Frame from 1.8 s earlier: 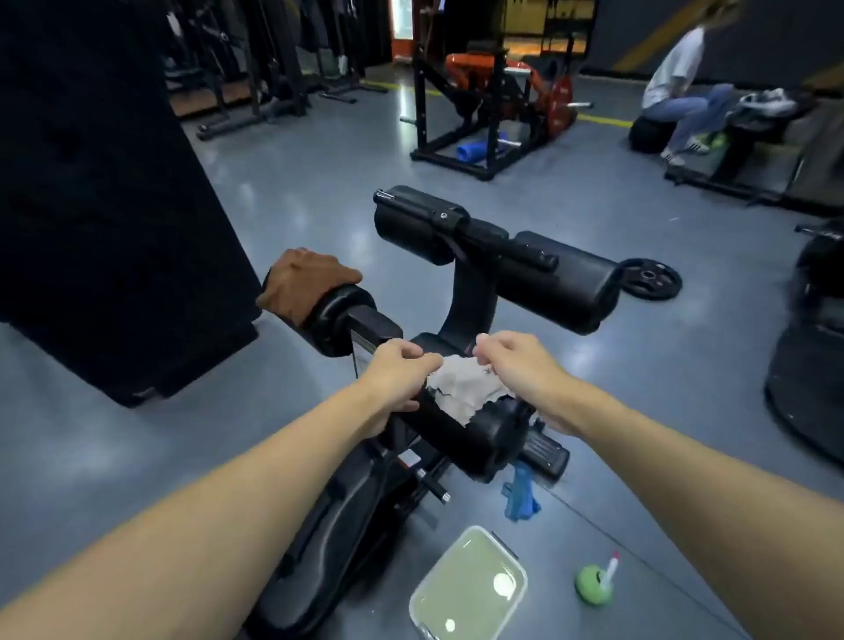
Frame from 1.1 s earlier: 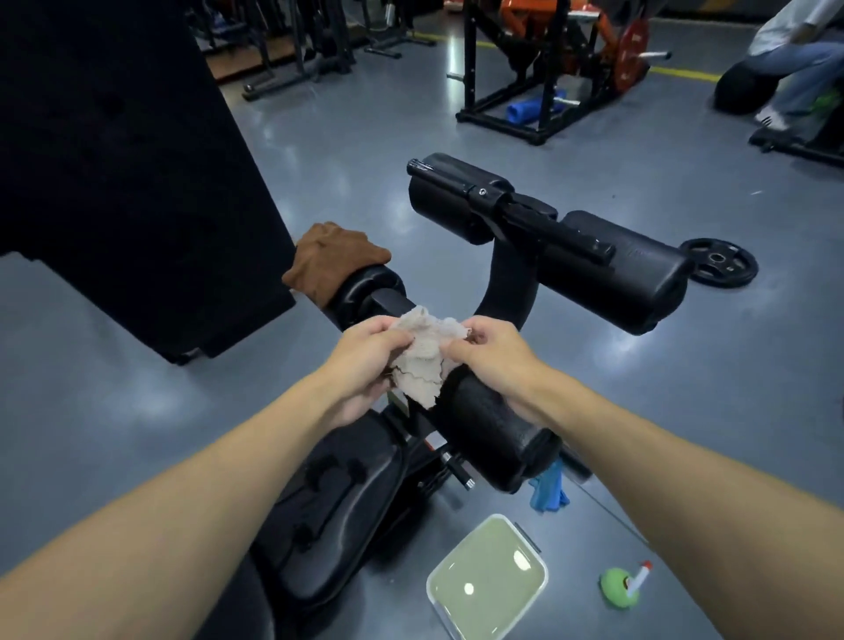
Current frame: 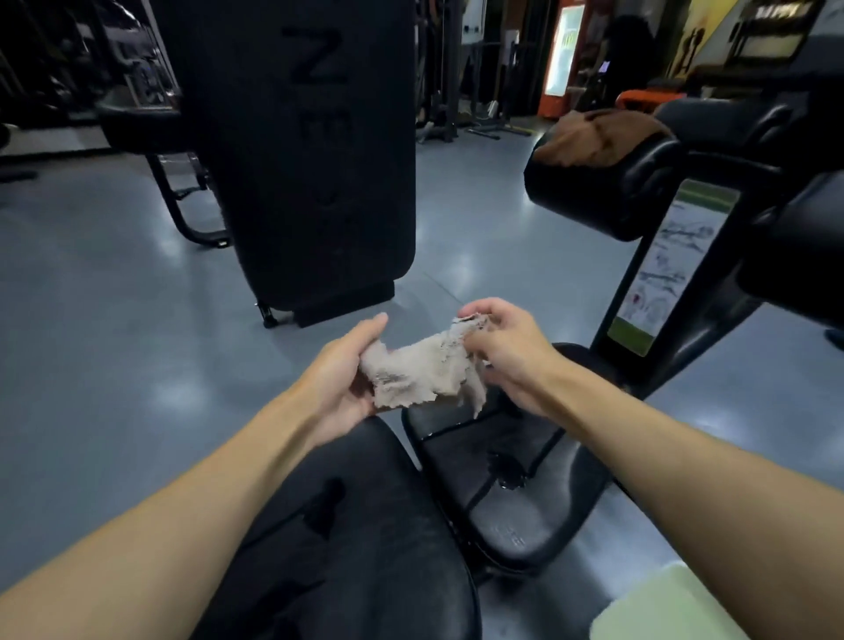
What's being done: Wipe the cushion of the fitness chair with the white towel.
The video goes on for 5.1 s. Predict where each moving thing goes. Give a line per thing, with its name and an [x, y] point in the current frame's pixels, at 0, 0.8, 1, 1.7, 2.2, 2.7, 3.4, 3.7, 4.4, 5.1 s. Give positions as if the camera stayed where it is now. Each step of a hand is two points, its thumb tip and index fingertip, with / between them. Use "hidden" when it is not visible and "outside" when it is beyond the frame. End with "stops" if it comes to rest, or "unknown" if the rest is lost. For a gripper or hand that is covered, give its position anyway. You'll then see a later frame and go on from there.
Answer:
white towel: [425, 369] [419, 440] [414, 428] [485, 435] [542, 440] [571, 425] [564, 417] [553, 376] [603, 432] [556, 399]
left hand: [389, 314]/[407, 345] [432, 418]/[410, 422] [421, 401]/[415, 405] [481, 399]/[477, 390] [544, 473]/[509, 407] [537, 483]/[508, 414] [538, 468]/[508, 406] [530, 471]/[504, 397] stops
right hand: [472, 349]/[457, 321] [446, 378]/[429, 350] [424, 391]/[434, 346] [472, 398]/[482, 383] [534, 425]/[539, 391] [522, 445]/[535, 386] [560, 404]/[546, 377] [538, 372]/[536, 348] [595, 424]/[577, 384] [533, 378]/[527, 353]

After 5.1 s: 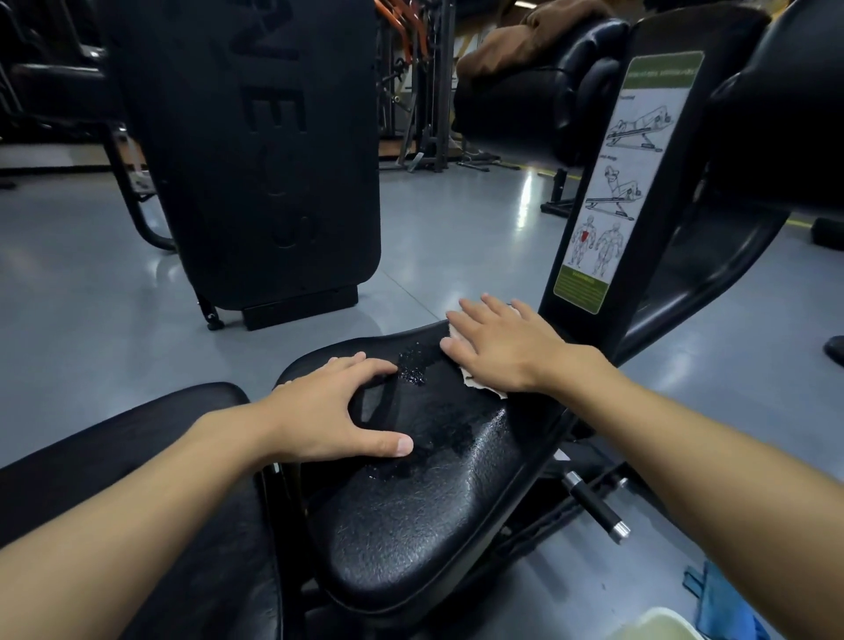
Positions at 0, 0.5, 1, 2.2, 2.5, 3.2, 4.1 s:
white towel: [475, 364] [507, 421] [447, 364] [466, 349] [474, 362] [469, 409] [447, 412]
left hand: [411, 448]/[400, 363] [387, 459]/[379, 373] [388, 462]/[380, 372] [360, 494]/[364, 378] [357, 490]/[362, 380] [324, 507]/[336, 391] [316, 513]/[333, 396]
right hand: [445, 337]/[448, 312] [482, 398]/[471, 349] [409, 326]/[414, 322] [401, 345]/[408, 322] [406, 366]/[412, 334] [432, 416]/[423, 367] [396, 434]/[396, 375]

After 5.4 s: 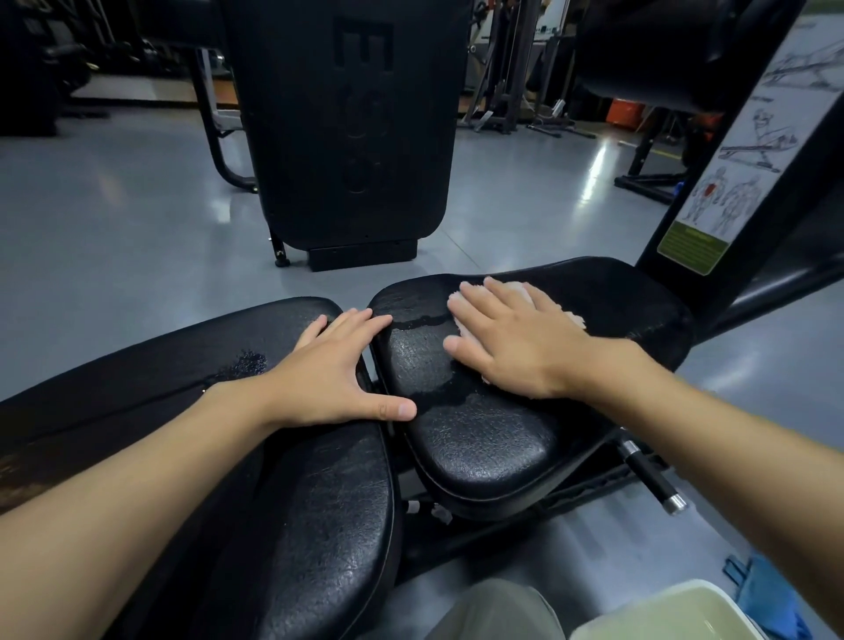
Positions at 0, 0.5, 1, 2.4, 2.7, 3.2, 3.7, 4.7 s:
white towel: [508, 330] [515, 370] [453, 297] [440, 306] [471, 388] [450, 361] [417, 313] [418, 329]
left hand: [413, 411]/[394, 313] [412, 411]/[391, 312] [414, 411]/[392, 311] [401, 405]/[375, 322] [395, 390]/[375, 323] [364, 378]/[359, 317] [333, 366]/[348, 317] [352, 342]/[365, 319]
right hand: [445, 335]/[448, 298] [472, 382]/[458, 329] [400, 294]/[414, 287] [380, 310]/[389, 294] [420, 415]/[417, 357] [393, 359]/[386, 324] [363, 323]/[359, 314] [375, 311]/[366, 294]

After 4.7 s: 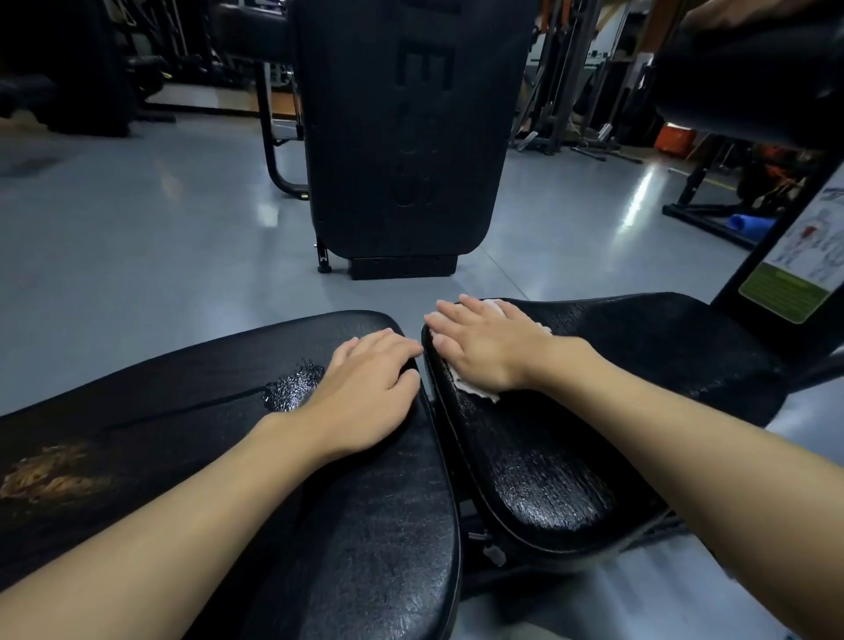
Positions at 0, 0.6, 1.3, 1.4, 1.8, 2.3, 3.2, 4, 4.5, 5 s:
white towel: [477, 354] [524, 335] [633, 328] [585, 336] [498, 362] [687, 358] [523, 434] [681, 391] [591, 473] [705, 363]
left hand: [414, 363]/[426, 339] [467, 404]/[448, 338] [468, 406]/[445, 338] [469, 406]/[445, 339] [455, 413]/[434, 324] [498, 439]/[465, 345] [450, 392]/[462, 356] [492, 432]/[467, 355] [474, 414]/[467, 356] [481, 417]/[469, 356]
right hand: [437, 332]/[426, 313] [494, 306]/[484, 288] [587, 298]/[586, 287] [530, 311]/[530, 296] [457, 358]/[443, 328] [669, 321]/[652, 294] [476, 464]/[454, 412] [630, 383]/[610, 336] [557, 465]/[522, 405] [673, 355]/[657, 319]

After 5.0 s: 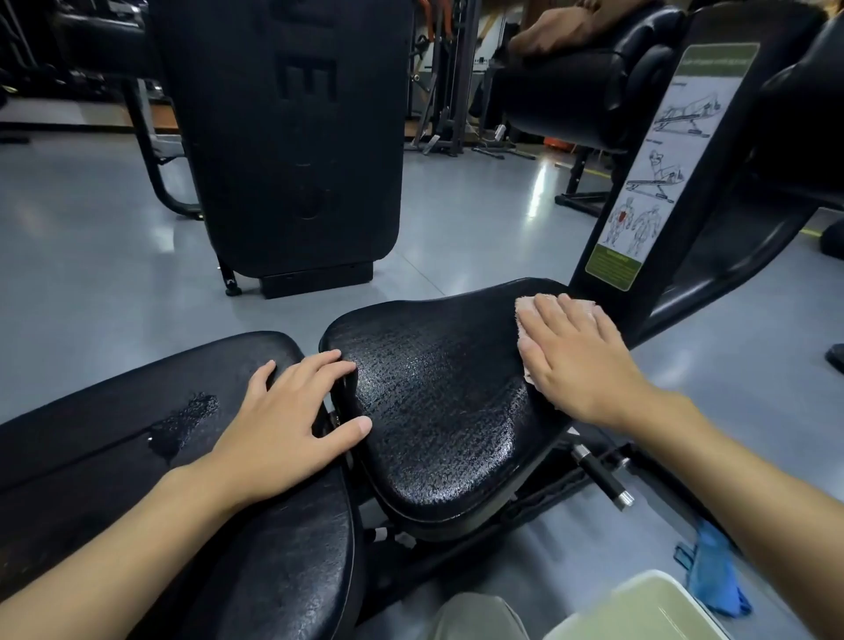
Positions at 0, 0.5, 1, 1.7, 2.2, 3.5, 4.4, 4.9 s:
white towel: [554, 335] [492, 306] [413, 301] [383, 305] hidden [607, 307] [513, 463] [595, 362]
left hand: [365, 416]/[358, 361] [364, 413]/[359, 360] [361, 412]/[357, 350] [369, 416]/[354, 347] [377, 407]/[371, 342] [513, 425]/[485, 339] [448, 385]/[473, 353] [460, 393]/[474, 354]
right hand: [526, 332]/[518, 303] [483, 281]/[491, 284] [377, 306]/[400, 289] [353, 307]/[384, 323] [477, 272]/[497, 284] [582, 314]/[590, 301] [453, 474]/[485, 419] [565, 344]/[612, 322]

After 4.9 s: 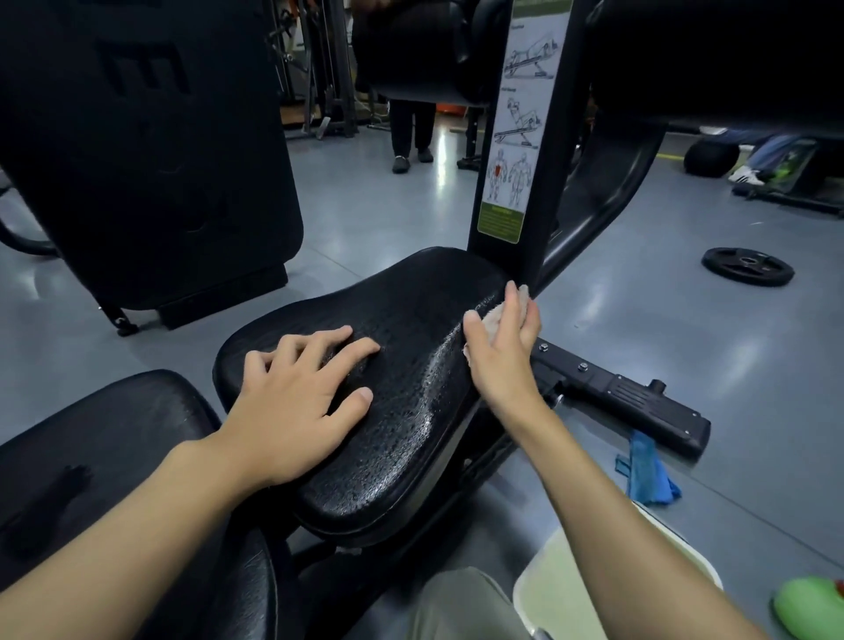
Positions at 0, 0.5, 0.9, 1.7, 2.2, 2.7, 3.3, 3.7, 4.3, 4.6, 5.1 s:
white towel: [498, 319] [482, 355] [418, 454] [329, 481] [314, 499] [299, 491] [229, 397] [276, 447] [179, 447] [183, 520] [158, 499]
left hand: [366, 387]/[378, 342] [365, 387]/[375, 345] [329, 394]/[355, 366] [339, 497]/[322, 383] [193, 473]/[235, 414] [154, 451]/[183, 412] [149, 450]/[184, 413] [150, 449]/[184, 413] [104, 457]/[123, 425] [52, 517]/[68, 457] [48, 548]/[63, 469]
right hand: [466, 310]/[507, 277] [447, 364]/[510, 318] [358, 496]/[437, 416] [365, 501]/[319, 446] [323, 576]/[319, 563] [260, 501]/[269, 503] [204, 413]/[218, 423] [262, 511]/[248, 495] [183, 459]/[158, 444] [124, 539]/[139, 465] [110, 525]/[141, 421]

